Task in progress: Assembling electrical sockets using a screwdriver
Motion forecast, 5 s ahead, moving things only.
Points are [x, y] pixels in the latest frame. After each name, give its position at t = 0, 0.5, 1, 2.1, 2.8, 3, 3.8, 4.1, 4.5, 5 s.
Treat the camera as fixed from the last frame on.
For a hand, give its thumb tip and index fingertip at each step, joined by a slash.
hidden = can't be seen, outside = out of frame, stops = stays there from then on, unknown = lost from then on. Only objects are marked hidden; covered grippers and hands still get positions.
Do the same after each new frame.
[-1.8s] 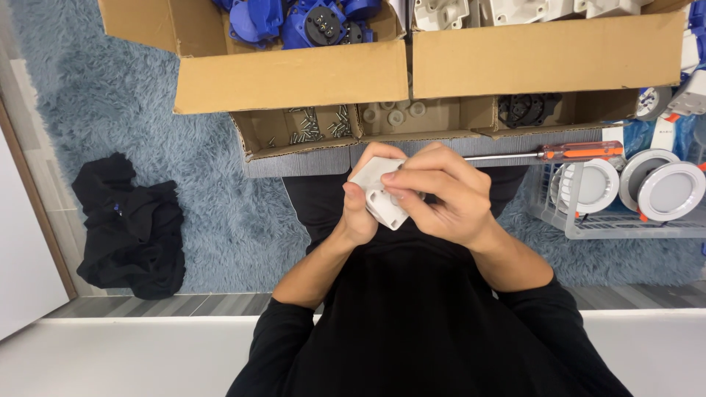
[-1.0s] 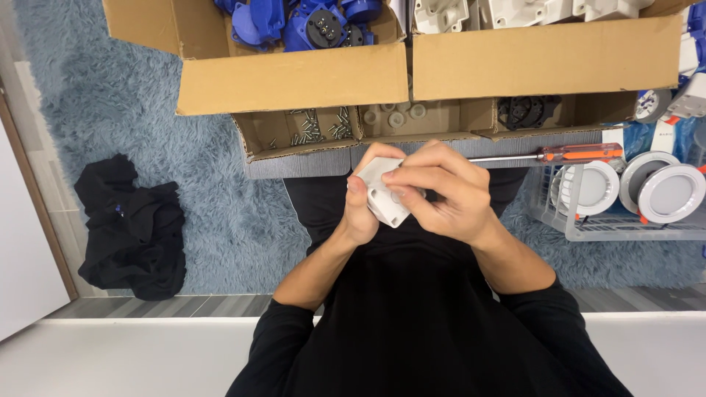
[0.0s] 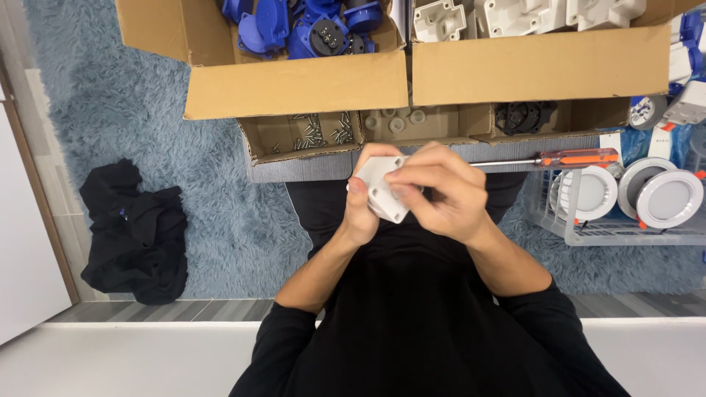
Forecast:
white plastic socket housing: [383, 189] [396, 182] [389, 179] [385, 174] [384, 173] [384, 174] [383, 176] [389, 181] [395, 183] [394, 184]
left hand: [348, 174]/[402, 158] [391, 217]/[385, 146] [386, 213]/[370, 146] [385, 206]/[366, 143] [384, 201]/[364, 142] [385, 202]/[365, 144] [381, 204]/[362, 144] [390, 209]/[371, 150] [400, 211]/[383, 151] [401, 211]/[385, 153]
right hand: [394, 180]/[390, 179] [415, 182]/[412, 179] [406, 188]/[402, 186] [403, 181]/[399, 180] [401, 180]/[397, 179] [401, 182]/[397, 180] [403, 192]/[401, 190] [415, 175]/[413, 175] [414, 173]/[408, 181] [413, 183]/[408, 191]

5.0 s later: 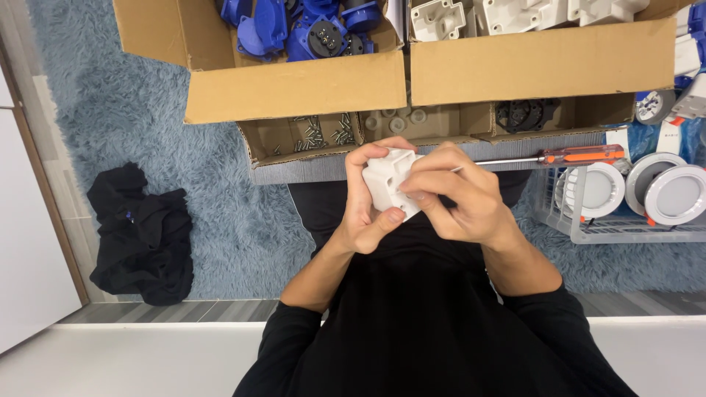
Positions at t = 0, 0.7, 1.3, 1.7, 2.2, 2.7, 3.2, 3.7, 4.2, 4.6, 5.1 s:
white plastic socket housing: [392, 183] [391, 183] [387, 182] [389, 182] [386, 182] [381, 179] [396, 177] [422, 106] outside outside outside
small flat white scrap: hidden hidden hidden hidden hidden hidden hidden [430, 242] [419, 227] [413, 217] [383, 166]
left hand: [399, 211]/[383, 152] [401, 213]/[383, 153] [396, 208]/[380, 152] [399, 211]/[382, 154] [397, 208]/[379, 152] [395, 208]/[379, 149] [426, 215]/[405, 155] [490, 168]/[515, 99] outside [564, 180]/[567, 148] [425, 318]/[441, 290]
right hand: [410, 182]/[405, 191] [409, 181]/[403, 188] [403, 179]/[399, 185] [407, 177]/[403, 181] [404, 181]/[400, 183] [405, 186]/[400, 188] [441, 202]/[441, 200] [432, 243]/[427, 245] [421, 233]/[417, 231] [417, 223]/[411, 219] [402, 172]/[395, 168]

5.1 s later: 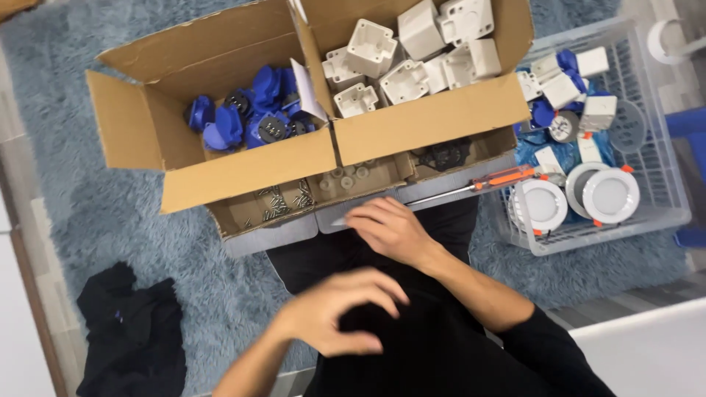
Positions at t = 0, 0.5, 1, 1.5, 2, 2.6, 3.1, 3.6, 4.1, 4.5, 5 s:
white socket with blue cap: [537, 116] [537, 116] [537, 116] [534, 114] [554, 115] [502, 185] [376, 242] [354, 231] [353, 224] stops
left hand: [380, 344]/[392, 317] [397, 379]/[426, 381] outside outside outside [441, 365]/[461, 343] [373, 271]/[375, 267] [355, 247]/[346, 221] [348, 233]/[349, 217] [360, 235]/[346, 227] [350, 233]/[353, 222]
right hand: [355, 223]/[347, 221] [346, 225]/[338, 216] [584, 132]/[573, 133] [497, 129]/[504, 108] [550, 121]/[574, 102] [526, 210]/[533, 162] [397, 221]/[385, 219] [360, 246]/[353, 211] [356, 237]/[349, 207] stops

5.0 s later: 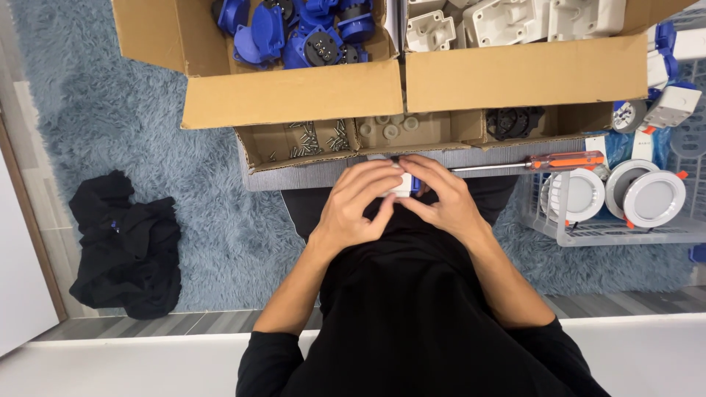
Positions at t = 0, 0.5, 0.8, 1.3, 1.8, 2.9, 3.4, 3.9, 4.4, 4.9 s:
left hand: [396, 192]/[404, 181] [394, 192]/[401, 174] [395, 188]/[390, 170] [394, 187]/[398, 174] [393, 189]/[407, 183] [431, 191]/[440, 188] [513, 314]/[525, 306] [507, 350]/[476, 296] outside [463, 383]/[526, 368]
right hand: [394, 195]/[400, 161] [394, 195]/[400, 162] [396, 196]/[399, 162] [391, 196]/[397, 162] [391, 194]/[396, 162] [410, 197]/[413, 175] [391, 208]/[393, 170] [431, 222]/[431, 193] [589, 167]/[614, 142] [567, 178]/[588, 160]

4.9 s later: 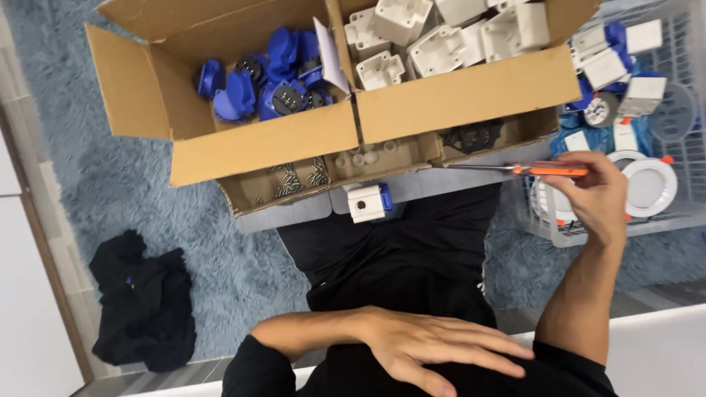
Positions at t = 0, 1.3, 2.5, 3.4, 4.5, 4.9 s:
white socket with blue cap: [370, 202] [371, 202] [370, 203] [371, 204] [344, 233] [348, 241]
orange-handled screwdriver: [512, 169] [483, 193] [477, 196] [479, 202] [468, 212] [471, 208]
left hand: [451, 394]/[514, 371] [393, 209]/[373, 190] [392, 212]/[372, 191] [393, 213]/[372, 192] [371, 247]/[347, 221] [374, 254]/[349, 229]
right hand: [546, 178]/[562, 158] [532, 191]/[535, 179] [511, 193]/[511, 184] [510, 195]/[508, 190] [508, 212]/[500, 191] [505, 203]/[499, 188]

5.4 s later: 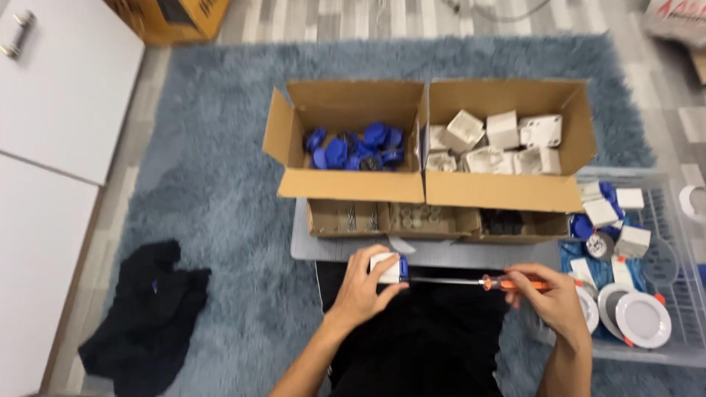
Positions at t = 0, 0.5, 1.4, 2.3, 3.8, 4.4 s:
white socket with blue cap: [388, 268] [394, 256] [400, 249] stops
left hand: [406, 284]/[396, 257] [411, 273]/[402, 246] [416, 262]/[407, 239] [415, 262]/[408, 240] stops
right hand: [513, 274]/[505, 273] [512, 277]/[510, 263] [511, 257]/[508, 261] [514, 272]/[515, 263] [516, 279]/[518, 269] [515, 273]/[513, 267]

